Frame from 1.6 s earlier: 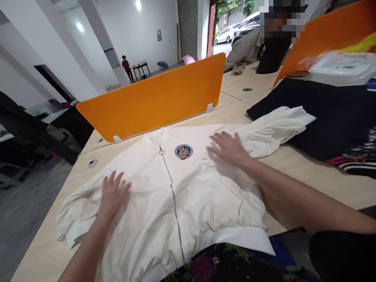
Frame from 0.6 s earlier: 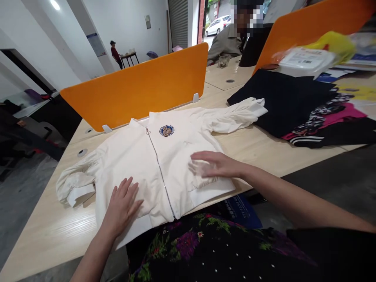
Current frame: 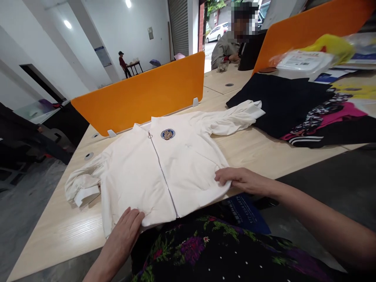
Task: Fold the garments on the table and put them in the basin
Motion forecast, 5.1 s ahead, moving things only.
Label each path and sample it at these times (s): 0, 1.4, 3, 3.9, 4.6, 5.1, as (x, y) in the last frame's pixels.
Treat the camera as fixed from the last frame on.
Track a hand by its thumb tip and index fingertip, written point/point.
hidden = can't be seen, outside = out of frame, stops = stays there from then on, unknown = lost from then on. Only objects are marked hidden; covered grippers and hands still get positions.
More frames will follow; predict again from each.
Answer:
white zip-up jacket: (162, 168) (158, 172) (162, 176) (162, 178) (164, 176) (164, 175)
right hand: (230, 182)/(220, 186) (162, 132)/(159, 128) (156, 163)/(152, 155) (142, 141)/(145, 142) (145, 147)/(144, 141) (166, 136)/(168, 129)

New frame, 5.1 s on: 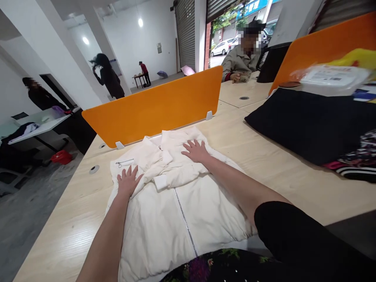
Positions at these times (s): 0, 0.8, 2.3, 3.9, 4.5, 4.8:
white zip-up jacket: (176, 196) (177, 198) (179, 204) (166, 196) (167, 190) (167, 191)
left hand: (141, 174)/(137, 167) (163, 179)/(161, 168) (162, 246)/(161, 218) (99, 178)/(102, 180) (128, 170)/(122, 166) (175, 183)/(171, 172)
right hand: (179, 151)/(180, 143) (169, 174)/(166, 162) (194, 215)/(179, 194) (205, 130)/(204, 135) (194, 144)/(194, 144) (195, 143)/(195, 143)

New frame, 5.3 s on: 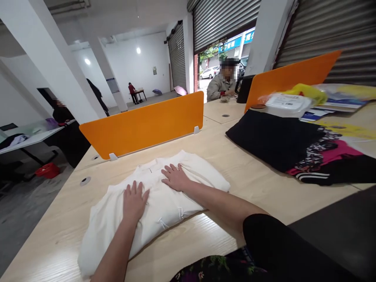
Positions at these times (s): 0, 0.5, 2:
white zip-up jacket: (157, 200) (156, 201) (146, 229)
left hand: (146, 193)/(140, 183) (115, 199)/(107, 196) (129, 265)/(131, 248)
right hand: (162, 181)/(161, 172) (181, 168)/(180, 160) (116, 220)/(114, 208)

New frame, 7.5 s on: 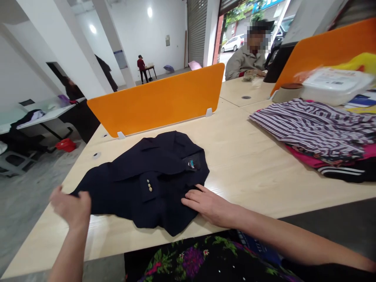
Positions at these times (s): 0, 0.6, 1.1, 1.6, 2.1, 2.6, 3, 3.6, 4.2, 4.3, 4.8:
navy blazer: (153, 182) (171, 183) (165, 187) (172, 189) (180, 187) (180, 183) (178, 185) (183, 183) (170, 185) stops
left hand: (97, 181)/(88, 172) (115, 191)/(121, 187) (123, 218)/(121, 196) (146, 224)/(154, 223) (165, 185)/(163, 172) (167, 186)/(165, 173) (165, 185)/(163, 176) (166, 185)/(164, 173) (135, 163)/(136, 156) (133, 161)/(133, 154) (164, 209)/(167, 196)
right hand: (194, 210)/(181, 206) (223, 141)/(216, 140) (196, 210)/(188, 196) (211, 176)/(207, 179) (198, 178)/(192, 176) (181, 131)/(181, 136) (129, 168)/(121, 162) (236, 125)/(232, 119) (181, 146)/(181, 140) (178, 144)/(178, 138) (179, 165)/(176, 156)

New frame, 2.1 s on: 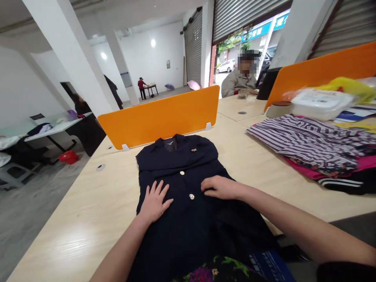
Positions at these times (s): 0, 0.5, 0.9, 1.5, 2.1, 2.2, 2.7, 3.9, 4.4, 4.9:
navy blazer: (185, 200) (184, 196) (183, 198) (187, 196) (174, 198) (171, 195) (173, 194) (173, 188) (172, 193) (169, 192)
left hand: (170, 198)/(168, 184) (171, 198)/(169, 185) (170, 198)/(167, 188) (171, 198)/(169, 185) (139, 175)/(140, 167) (138, 173)/(138, 166) (169, 224)/(172, 209) (136, 215)/(141, 209) (150, 224)/(150, 222) (195, 261)/(197, 243)
right hand: (202, 190)/(196, 188) (184, 144)/(184, 148) (135, 180)/(127, 173) (235, 139)/(232, 133) (184, 159)/(184, 152) (181, 156)/(181, 150) (183, 177)/(180, 168) (181, 195)/(176, 193) (207, 247)/(194, 238) (201, 191)/(200, 193)

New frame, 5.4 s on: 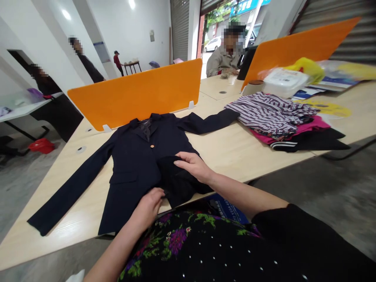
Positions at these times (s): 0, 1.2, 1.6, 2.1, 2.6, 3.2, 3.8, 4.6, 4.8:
navy blazer: (153, 164) (156, 168) (155, 168) (158, 168) (158, 168) (150, 168) (158, 174) (163, 168) (161, 168)
left hand: (161, 197)/(168, 194) (171, 201)/(174, 188) (164, 218)/(172, 208) (128, 186)/(129, 187) (166, 205)/(167, 201) (174, 209)/(176, 186) (141, 176)/(140, 165) (166, 154)/(164, 145) (166, 154)/(164, 145)
right hand: (175, 163)/(175, 165) (187, 140)/(187, 140) (175, 157)/(174, 152) (169, 198)/(161, 176) (165, 171)/(162, 171) (149, 135)/(149, 136) (148, 150)/(148, 144) (231, 90)/(229, 93) (219, 67)/(219, 67)

